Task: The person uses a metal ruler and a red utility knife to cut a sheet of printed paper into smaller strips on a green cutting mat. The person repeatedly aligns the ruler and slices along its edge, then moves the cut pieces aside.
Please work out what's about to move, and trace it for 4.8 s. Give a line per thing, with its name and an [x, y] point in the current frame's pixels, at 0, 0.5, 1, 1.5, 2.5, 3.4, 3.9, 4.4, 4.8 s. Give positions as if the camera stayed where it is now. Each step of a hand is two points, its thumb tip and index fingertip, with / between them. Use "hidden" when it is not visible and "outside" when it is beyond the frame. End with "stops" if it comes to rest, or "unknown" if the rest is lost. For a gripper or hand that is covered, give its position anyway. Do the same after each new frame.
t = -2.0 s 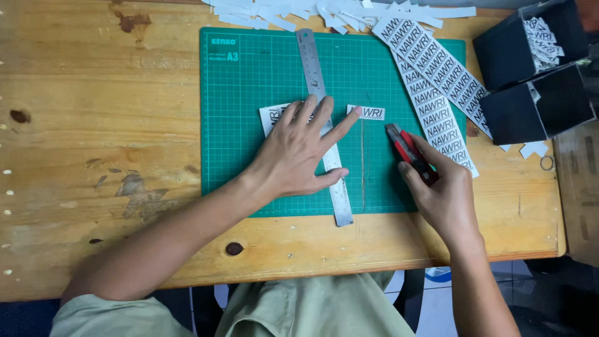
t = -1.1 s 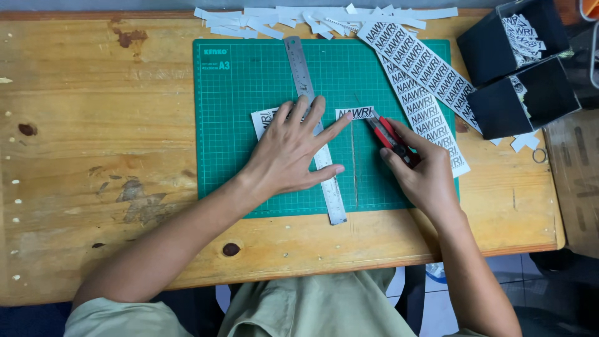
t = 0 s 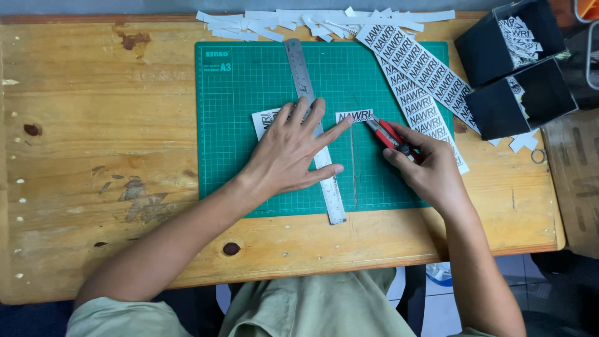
red utility knife: [392, 139] [394, 136] [455, 115] [523, 103] [411, 115] [355, 103] [353, 104] [354, 104] [368, 104]
metal ruler: [314, 131] [314, 131] [314, 131] [314, 131] [315, 133] [305, 142] [306, 139] stops
small cut NAWRI label: [355, 116] [357, 109] [454, 58] [542, 35] hidden hidden hidden hidden hidden
left hand: [343, 169]/[352, 117] [347, 172]/[360, 112] [405, 134]/[464, 81] [475, 99]/[557, 51] [331, 151]/[318, 90] [320, 161]/[302, 100] [321, 156]/[303, 98] [324, 155]/[301, 96] [322, 155]/[305, 101]
right hand: [388, 151]/[391, 124] [384, 143]/[392, 113] [435, 130]/[473, 94] [502, 115]/[552, 80] [406, 134]/[419, 92] [352, 120]/[358, 78] [351, 121]/[357, 80] [351, 120]/[360, 80] [360, 111]/[370, 81]

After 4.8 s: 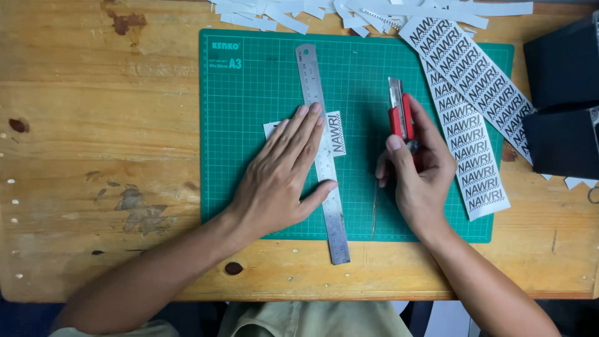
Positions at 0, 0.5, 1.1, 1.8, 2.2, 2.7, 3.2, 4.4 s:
red utility knife: [402, 126] [408, 131] [403, 132] [396, 131] [394, 130] [360, 140] [347, 138] [398, 174]
left hand: [340, 181]/[326, 119] [338, 179]/[326, 117] [338, 178]/[326, 117] [337, 182]/[325, 123] [337, 188]/[326, 125] [335, 192]/[324, 137] [332, 195]/[320, 143] [328, 196]/[333, 141]
right hand: [391, 135]/[408, 97] [390, 137]/[401, 123] [386, 137]/[393, 112] [382, 139]/[401, 99] [378, 143]/[399, 100] [353, 155]/[362, 111] [343, 154]/[345, 113] [392, 187]/[395, 150]

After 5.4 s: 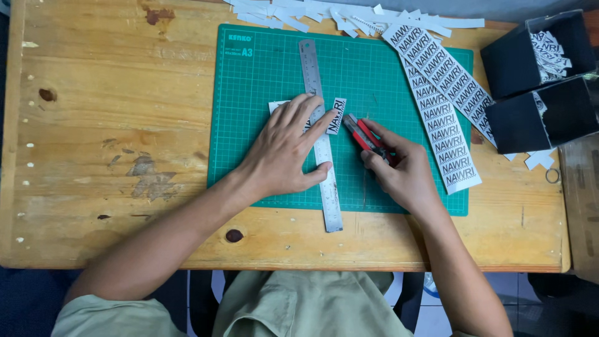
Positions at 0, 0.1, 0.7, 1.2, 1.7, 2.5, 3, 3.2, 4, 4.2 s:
red utility knife: [369, 141] [368, 141] [377, 143] [520, 118] [545, 113] [428, 124] [393, 128] [378, 122] [372, 115] [372, 115]
small cut NAWRI label: [337, 116] [338, 118] [355, 113] [542, 61] [571, 42] hidden hidden hidden hidden hidden
left hand: [326, 166]/[336, 115] [325, 166]/[338, 114] [332, 156]/[363, 112] [470, 79]/[564, 64] [491, 90]/[589, 58] [407, 76]/[406, 72] [339, 106]/[342, 122] [342, 118]/[348, 128] [337, 119]/[345, 118] [342, 130]/[344, 128]
right hand: [367, 153]/[365, 122] [366, 152]/[363, 122] [370, 153]/[370, 118] [495, 120]/[547, 82] [527, 113]/[572, 89] [409, 141]/[429, 90] [376, 148]/[387, 99] [361, 138]/[373, 95] [353, 131]/[377, 85] [352, 133]/[377, 86]

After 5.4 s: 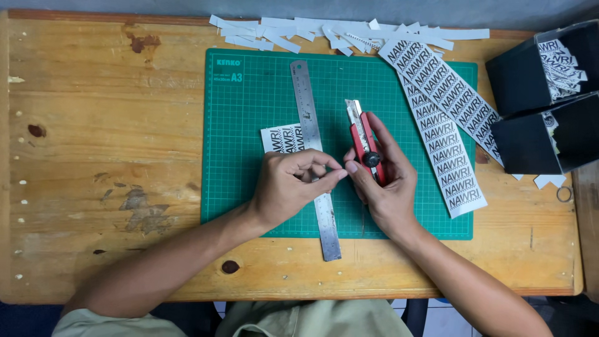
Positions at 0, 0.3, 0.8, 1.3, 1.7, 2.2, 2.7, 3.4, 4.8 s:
red utility knife: [366, 146] [367, 146] [351, 154] [353, 152] [364, 149] [355, 155] [369, 145] [364, 145] [356, 152]
left hand: [337, 170]/[339, 168] [336, 164]/[340, 143] [325, 154]/[328, 121] [327, 156]/[328, 120] [330, 159]/[335, 133] [324, 153]/[329, 121] [329, 158]/[338, 143] [325, 148]/[329, 138] [293, 163]/[308, 152]
right hand: [346, 163]/[370, 115] [356, 160]/[372, 117] [352, 171]/[353, 136] [354, 169]/[354, 136] [365, 162]/[365, 128] [354, 170]/[356, 135] [369, 158]/[371, 123] [362, 158]/[366, 125] [397, 139]/[347, 119]

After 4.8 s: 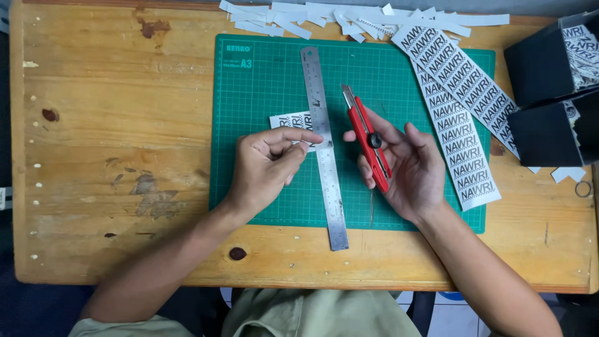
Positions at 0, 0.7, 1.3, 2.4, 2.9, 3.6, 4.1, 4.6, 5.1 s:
red utility knife: [368, 140] [368, 145] [363, 146] [346, 165] [358, 153] [382, 137] [378, 133] [379, 131] [397, 121]
left hand: [304, 150]/[319, 139] [314, 150]/[319, 125] [311, 133]/[316, 100] [334, 179]/[344, 185] [304, 144]/[302, 160] [316, 146]/[309, 151] [307, 142]/[310, 137] [314, 144]/[304, 146] [331, 173]/[323, 117]
right hand: [411, 126]/[359, 106] [384, 133]/[388, 136] [378, 146]/[384, 141] [339, 179]/[353, 167] [348, 166]/[375, 144] [366, 148]/[381, 120] [367, 142]/[372, 119] [368, 141]/[373, 118] [388, 129]/[392, 110]

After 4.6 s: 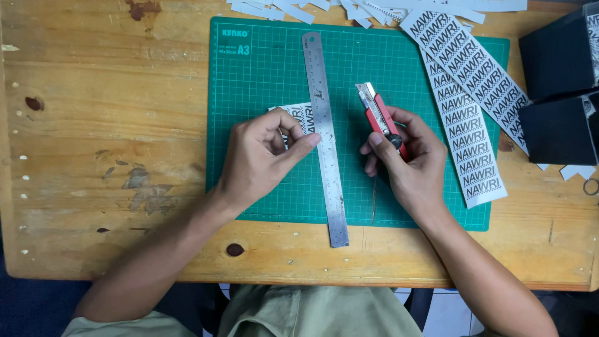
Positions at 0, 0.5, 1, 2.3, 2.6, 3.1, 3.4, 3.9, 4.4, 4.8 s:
red utility knife: [384, 124] [404, 114] [365, 105] [396, 120] [396, 122] [392, 123] [392, 123] [391, 122] [390, 123] [386, 124]
left hand: [315, 139]/[304, 140] [332, 168]/[325, 109] [333, 174]/[319, 113] [340, 191]/[320, 118] [333, 192]/[323, 118] stops
right hand: [373, 135]/[378, 110] [394, 123]/[399, 103] [363, 116]/[359, 98] [385, 128]/[393, 112] [382, 131]/[394, 112] [378, 131]/[389, 103] [377, 132]/[391, 103] [376, 132]/[389, 103] [376, 132]/[388, 102] [370, 134]/[386, 100]

